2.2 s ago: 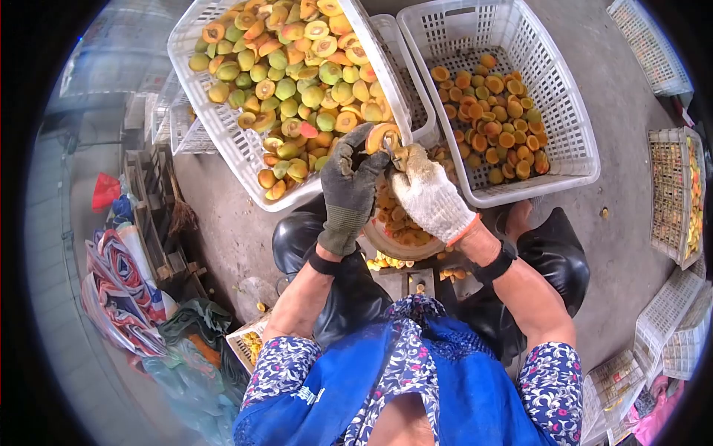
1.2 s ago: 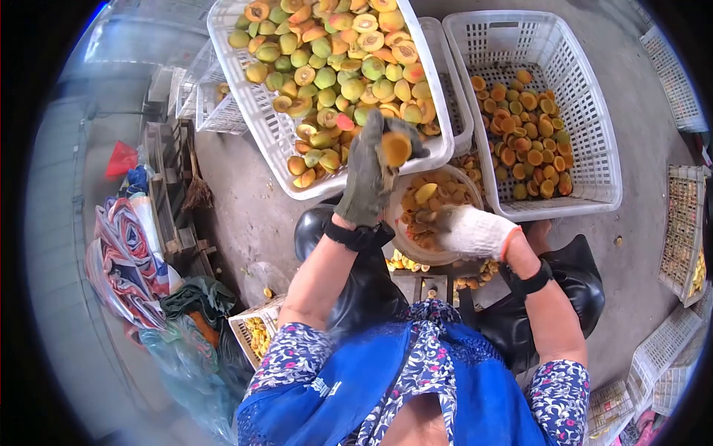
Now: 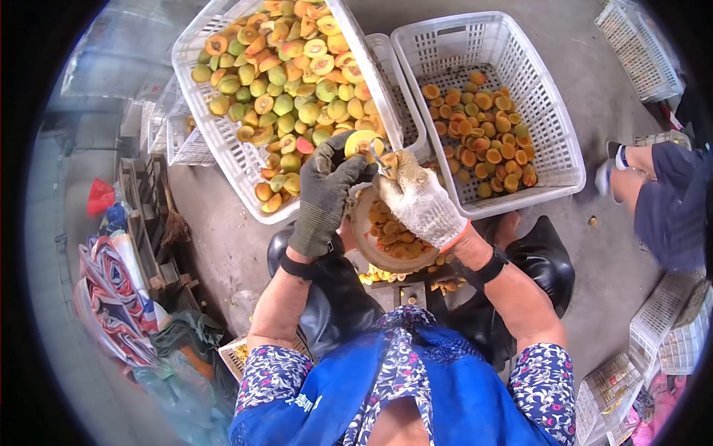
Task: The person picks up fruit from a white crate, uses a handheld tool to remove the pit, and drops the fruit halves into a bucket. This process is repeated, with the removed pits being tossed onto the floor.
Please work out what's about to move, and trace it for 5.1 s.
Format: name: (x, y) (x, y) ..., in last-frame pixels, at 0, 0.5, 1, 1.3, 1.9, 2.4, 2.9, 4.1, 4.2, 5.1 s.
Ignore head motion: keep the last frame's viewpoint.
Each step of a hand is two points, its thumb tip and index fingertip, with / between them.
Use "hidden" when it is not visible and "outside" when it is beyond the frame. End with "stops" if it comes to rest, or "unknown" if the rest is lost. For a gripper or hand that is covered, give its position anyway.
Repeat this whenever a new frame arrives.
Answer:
metal pitting tool: (380, 162) (395, 166) (373, 203) (406, 218) (416, 225) (375, 181) (380, 177) (398, 208) (395, 211) (398, 225)
peach half: (363, 146) (387, 153) (361, 191) (333, 140) hidden hidden hidden hidden hidden hidden
peach half: hidden hidden hidden hidden (298, 178) (357, 173) (369, 173) (387, 197) (383, 198) hidden
left hand: (359, 156)/(357, 137) (373, 151)/(381, 141) (347, 150)/(368, 184) (307, 120)/(339, 118) (295, 183)/(302, 168) (356, 183)/(357, 157) (343, 158)/(374, 146) (369, 165)/(400, 188) (367, 168)/(400, 193) (280, 199)/(273, 188)
right hand: (395, 193)/(388, 179) (402, 204)/(397, 188) (377, 227)/(375, 238) (413, 230)/(412, 227) (418, 241)/(417, 239) (395, 215)/(384, 199) (397, 219)/(389, 193) (415, 235)/(411, 226) (411, 241)/(404, 230) (414, 239)/(411, 236)

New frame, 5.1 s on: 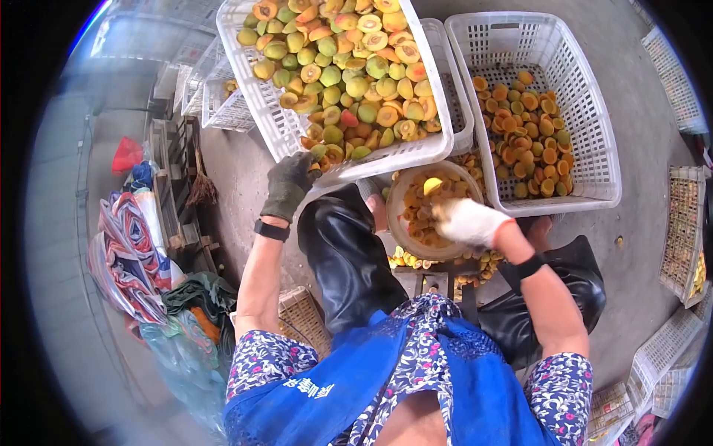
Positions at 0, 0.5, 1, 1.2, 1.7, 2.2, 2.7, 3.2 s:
metal pitting tool: (437, 211) (429, 159) (435, 157) (436, 155) (426, 171) (429, 184) (436, 208) (429, 183)
peach half: (316, 167) (393, 146) (420, 143) (422, 147) (423, 155) (425, 167) (406, 107) hidden
peach half: hidden hidden hidden hidden hidden hidden (304, 159) (321, 163)
left hand: (318, 169)/(312, 157) (383, 155)/(386, 127) (416, 145)/(426, 133) (422, 154)/(419, 137) (396, 130)/(430, 134) (412, 134)/(433, 157) (367, 86)/(406, 92) (327, 146)/(322, 133)
right hand: (451, 227)/(448, 224) (423, 198)/(417, 181) (445, 203)/(444, 177) (441, 201)/(443, 181) (430, 209)/(431, 194) (434, 208)/(432, 203) (442, 228)/(439, 221) (447, 212)/(443, 207)

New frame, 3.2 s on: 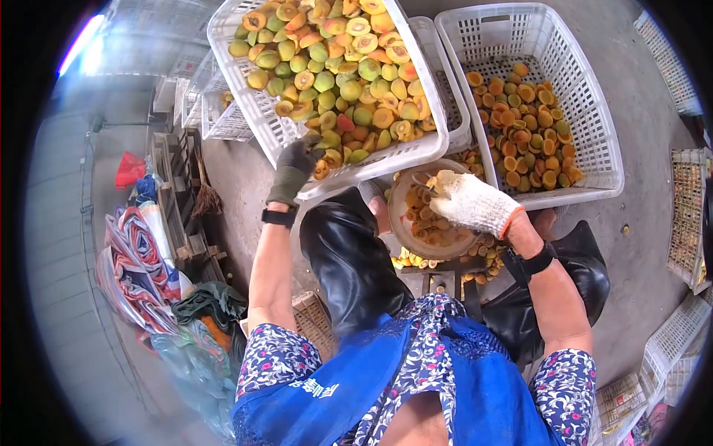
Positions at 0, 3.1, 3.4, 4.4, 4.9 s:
metal pitting tool: (427, 183) (432, 200) (430, 194) (429, 150) (427, 158)
peach half: (320, 168) (366, 144) (539, 137) hidden hidden
left hand: (324, 152)/(319, 139) (331, 127)/(365, 130) (341, 135)/(330, 130) (404, 144)/(400, 121) (394, 126)/(414, 121)
right hand: (446, 210)/(442, 206) (445, 229)/(445, 220) (450, 220)/(440, 215) (439, 190)/(431, 165) (433, 200)/(432, 185)

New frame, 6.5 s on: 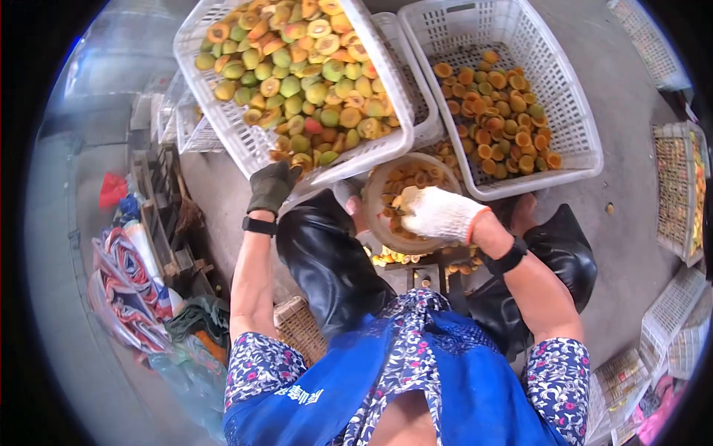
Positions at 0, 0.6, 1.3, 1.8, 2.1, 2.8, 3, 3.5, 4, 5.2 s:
metal pitting tool: (397, 204) (399, 181) (388, 154) (394, 170) (388, 190) (413, 219) (390, 191) (384, 152) (390, 163) (418, 182)
peach half: (300, 164) (296, 156) (377, 144) (386, 159) (382, 174) hidden hidden hidden hidden hidden
peach half: hidden hidden hidden hidden hidden hidden (294, 153) (364, 136) (375, 150) hidden
left hand: (296, 171)/(285, 172) (295, 157)/(288, 143) (360, 142)/(381, 124) (354, 135)/(393, 141) (367, 143)/(396, 166) (300, 164)/(305, 155) (291, 157)/(293, 147) (364, 150)/(353, 125) (350, 125)/(385, 127) (320, 130)/(308, 115)
right hand: (411, 223)/(408, 223) (404, 209)/(400, 195) (394, 193)/(390, 170) (410, 203)/(403, 191) (393, 214)/(391, 214) (423, 227)/(429, 225) (412, 217)/(407, 207) (403, 186)/(395, 174) (395, 194)/(394, 174) (432, 200)/(428, 193)

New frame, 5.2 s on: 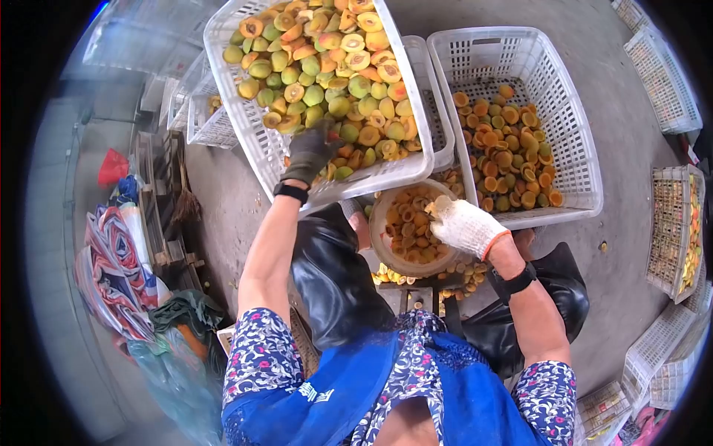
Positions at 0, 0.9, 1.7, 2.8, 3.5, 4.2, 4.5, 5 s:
metal pitting tool: (430, 209) (407, 179) (407, 225) (402, 177) (405, 188) (405, 221) (409, 226) (416, 225)
peach half: hidden (399, 169) (397, 212) hidden hidden hidden hidden hidden
peach half: hidden hidden hidden (362, 168) (393, 180) (399, 208) (399, 216) (505, 116)
left hand: (340, 144)/(329, 127) (381, 156)/(409, 145) (381, 166)/(402, 206) (349, 166)/(361, 148) (375, 165)/(405, 157) (385, 171)/(406, 205) (365, 176)/(392, 195) (368, 126)/(357, 110)
right hand: (442, 227)/(438, 220) (410, 217)/(408, 200) (406, 240)/(403, 240) (399, 221)/(402, 212) (413, 232)/(410, 215) (406, 247)/(397, 243) (418, 254)/(414, 244) (425, 247)/(423, 240)

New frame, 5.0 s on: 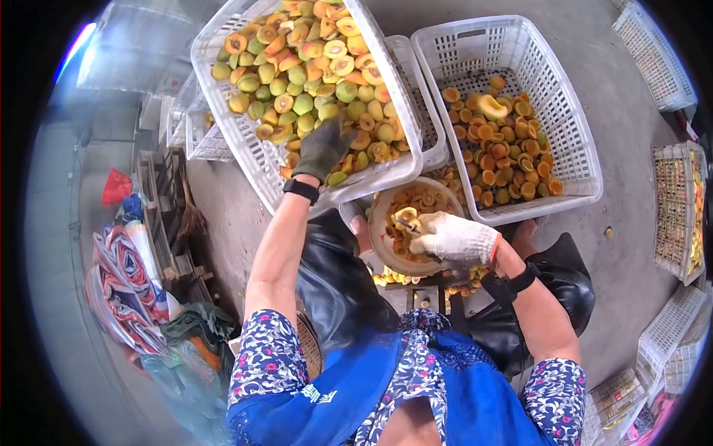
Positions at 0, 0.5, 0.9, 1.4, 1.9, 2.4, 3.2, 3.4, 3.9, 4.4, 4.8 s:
metal pitting tool: (410, 225) (406, 204) (392, 184) (399, 182) (393, 185) (393, 212) (407, 214) (403, 222) (430, 233) (428, 226) (453, 217)
peach half: hidden (334, 139) (369, 170) (383, 173) (386, 174) (381, 208) (394, 207) (375, 191) (329, 151) hidden hidden
peach pit with flesh: (404, 216) (400, 193) (394, 171) (406, 169) hidden hidden hidden hidden hidden hidden hidden
small peach piece: hidden hidden hidden hidden hidden hidden hidden hidden hidden (382, 149) (387, 175)
left hand: (357, 130)/(346, 115) (333, 139)/(331, 126) (362, 181)/(365, 147) (384, 187)/(386, 153) (377, 164)/(395, 155) (364, 171)/(390, 191) (386, 180)/(404, 195) (392, 189)/(409, 198) (291, 143)/(326, 135) (383, 158)/(381, 142) (361, 147)/(372, 133)
right hand: (420, 246)/(418, 240) (410, 233)/(408, 223) (395, 212)/(393, 210) (401, 221)/(404, 214) (394, 209)/(388, 206) (393, 237)/(389, 230) (406, 242)/(407, 229) (398, 246)/(397, 236) (432, 243)/(438, 235) (440, 241)/(440, 237) (454, 231)/(453, 226)

